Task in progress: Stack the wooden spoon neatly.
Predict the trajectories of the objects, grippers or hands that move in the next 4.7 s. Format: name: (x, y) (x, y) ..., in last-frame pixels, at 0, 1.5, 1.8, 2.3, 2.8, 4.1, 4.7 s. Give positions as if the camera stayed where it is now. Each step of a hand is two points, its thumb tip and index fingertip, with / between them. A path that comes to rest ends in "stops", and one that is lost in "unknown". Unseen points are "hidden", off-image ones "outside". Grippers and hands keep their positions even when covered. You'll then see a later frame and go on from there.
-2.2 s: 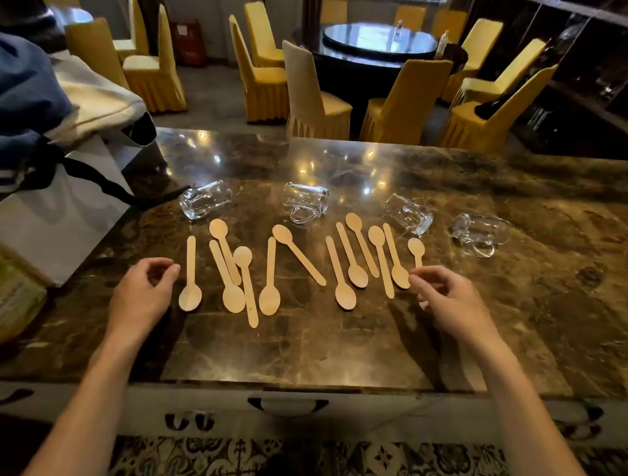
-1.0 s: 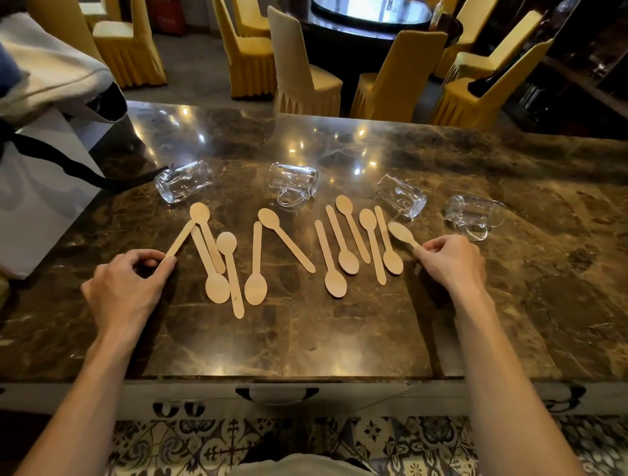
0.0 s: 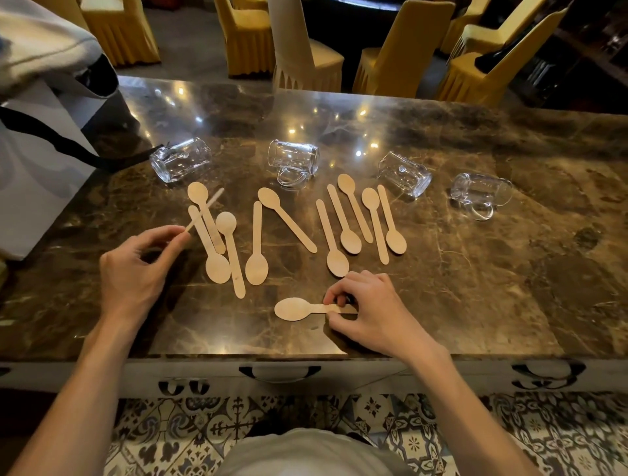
wooden spoon: (192, 224) (328, 304) (328, 304) (328, 304) (328, 304) (328, 304) hidden
wooden spoon: (391, 221) (390, 218) (391, 216) (361, 207) (328, 290) (335, 298) (335, 298)
wooden spoon: (208, 245) (208, 245) (208, 245) (207, 249) (180, 275) (292, 258) (340, 295)
left hand: (184, 238)/(181, 224) (280, 256)/(274, 247) (205, 228)/(180, 226) (215, 258)/(189, 247) (187, 281)/(169, 274) (285, 259)/(286, 257) (334, 285)/(335, 288)
right hand: (325, 313)/(322, 303) (393, 230)/(403, 221) (394, 229)/(404, 220) (381, 225)/(381, 218) (358, 290)/(353, 289) (390, 251)/(389, 248) (378, 243)/(384, 247)

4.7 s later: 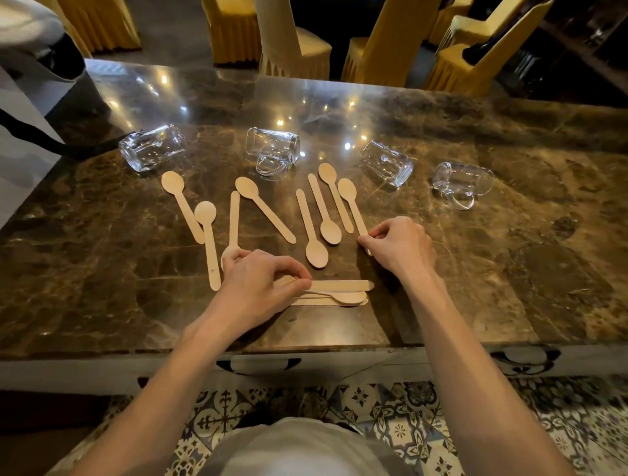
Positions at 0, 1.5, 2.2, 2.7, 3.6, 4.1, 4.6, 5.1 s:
wooden spoon: (357, 216) (303, 309) (300, 316) (316, 311) stops
wooden spoon: (185, 207) (186, 208) (167, 206) (287, 246) (318, 304) (318, 301) (310, 301) (310, 301)
wooden spoon: (337, 197) (337, 197) (337, 197) (337, 197) (335, 197) (348, 186) (353, 191) (313, 269)
left hand: (311, 275)/(312, 278) (190, 187)/(161, 196) (171, 192)/(162, 196) (311, 242)/(305, 233) (343, 299)/(342, 287) (342, 299)/(342, 284) (244, 235)/(241, 229) (220, 226)/(198, 229)
right hand: (359, 233)/(365, 237) (346, 308)/(340, 302) (340, 307)/(339, 297) (365, 265)/(365, 260) (329, 198)/(339, 199) (343, 190)/(351, 187) (352, 206)/(356, 197) (326, 277)/(325, 271)

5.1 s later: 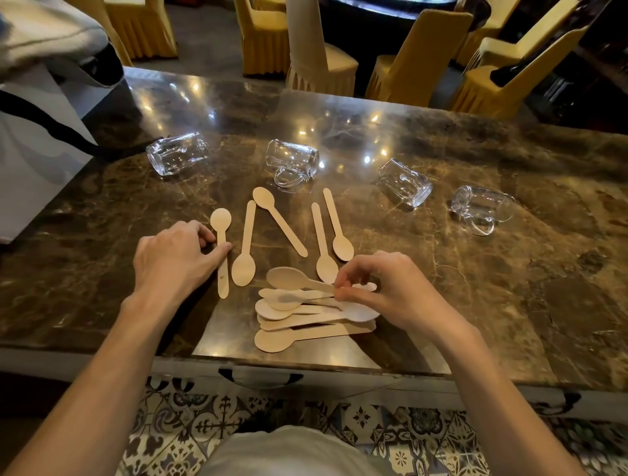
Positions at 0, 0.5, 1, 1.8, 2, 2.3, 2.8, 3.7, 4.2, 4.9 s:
wooden spoon: (322, 286) (319, 306) (320, 304) hidden hidden hidden hidden hidden hidden hidden
wooden spoon: (222, 252) (209, 245) (267, 242) (323, 308) (322, 308) (322, 307) (317, 306) hidden hidden hidden
wooden spoon: (337, 225) (337, 225) (337, 225) (335, 225) (334, 222) (325, 217) (309, 261) (314, 309) stops
wooden spoon: (246, 243) (246, 243) (246, 243) (246, 243) (246, 243) (246, 243) (247, 242) (245, 240) (281, 248) (323, 305)
left hand: (234, 235)/(213, 236) (222, 232)/(212, 235) (277, 244)/(271, 236) (339, 305)/(337, 295) (337, 306)/(336, 295) (336, 300)/(332, 287) (255, 238)/(236, 240) (247, 240)/(234, 246) (283, 254)/(274, 251) (320, 312)/(312, 302)
right hand: (334, 295)/(334, 288) (324, 308)/(323, 299) (340, 262)/(343, 259) (327, 243)/(345, 245) (333, 242)/(350, 236) (341, 230)/(350, 227) (355, 257)/(351, 252) (348, 292)/(346, 284) (354, 275)/(353, 266) (338, 247)/(343, 247)

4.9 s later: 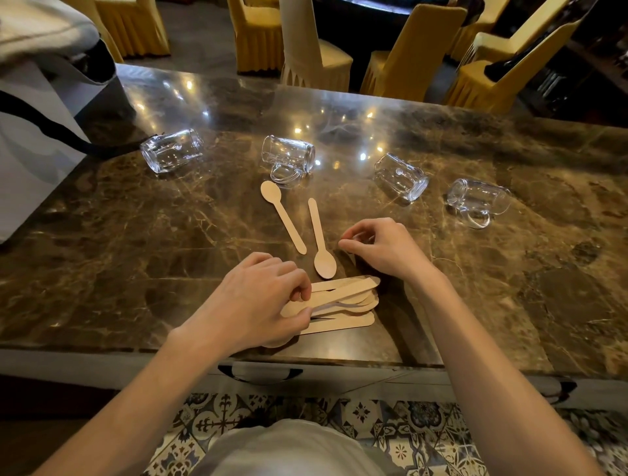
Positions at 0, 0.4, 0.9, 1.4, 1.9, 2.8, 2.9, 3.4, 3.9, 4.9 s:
wooden spoon: (322, 299) (318, 302) (323, 303) (323, 328) stops
wooden spoon: (320, 238) (320, 239) (324, 218) (308, 273) (311, 280) stops
wooden spoon: (285, 217) (285, 217) (285, 217) (285, 217) (285, 217) (289, 222) (289, 222) (307, 211) (306, 244) (317, 282)
left hand: (319, 306)/(311, 297) (318, 307)/(311, 298) (315, 308)/(308, 289) (254, 253)/(253, 245) (250, 208)/(259, 200) (270, 185)/(265, 183) (276, 188)/(267, 184) (273, 176)/(272, 175) (250, 234)/(252, 232) (265, 272)/(261, 270)
right hand: (336, 241)/(340, 242) (311, 250)/(333, 254) (337, 231)/(338, 226) (337, 267)/(330, 266) (337, 273)/(331, 272) (386, 241)/(399, 221) stops

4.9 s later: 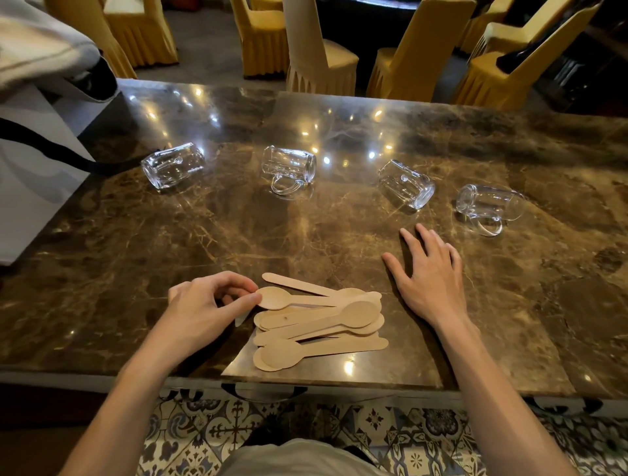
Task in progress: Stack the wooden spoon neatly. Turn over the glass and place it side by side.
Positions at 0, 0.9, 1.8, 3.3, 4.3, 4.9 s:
small clear glass mug: (174, 166) (174, 166) (174, 166) (175, 172) (227, 180) (248, 186)
small clear glass mug: (289, 165) (289, 165) (285, 163) (287, 181) stops
left hand: (263, 291)/(259, 289) (129, 154)/(136, 156) (167, 162)/(164, 164) (170, 141)/(171, 143) (210, 157)/(235, 166) (224, 192)/(238, 204)
right hand: (389, 253)/(404, 229) (345, 205)/(350, 205) (289, 179)/(289, 189) (273, 185)/(281, 198) (281, 202)/(295, 200) (290, 202)/(302, 201)

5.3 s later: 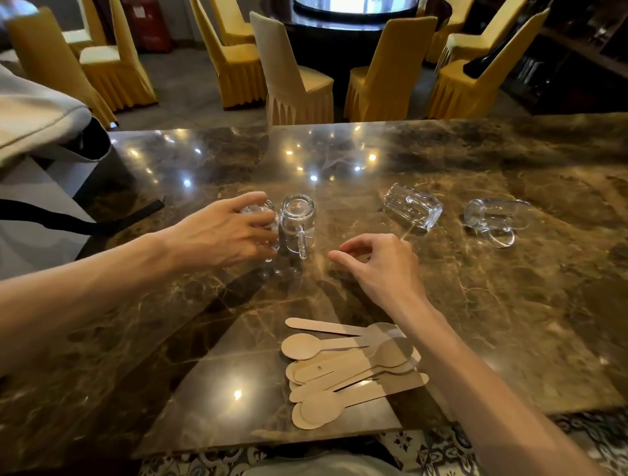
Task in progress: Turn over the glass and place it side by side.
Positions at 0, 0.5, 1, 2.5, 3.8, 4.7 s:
small clear glass mug: (498, 216) (498, 216) (495, 215) (340, 208) (334, 215) (334, 215)
left hand: (227, 244)/(266, 246) (398, 260)/(402, 252) (393, 276)/(386, 251) (372, 296)/(393, 285) (385, 289)/(407, 276) (384, 290)/(406, 276)
right hand: (332, 249)/(341, 245) (512, 234)/(515, 231) (486, 235)/(490, 238) (330, 229)/(329, 227) (420, 199)/(425, 201) (405, 192)/(414, 207)

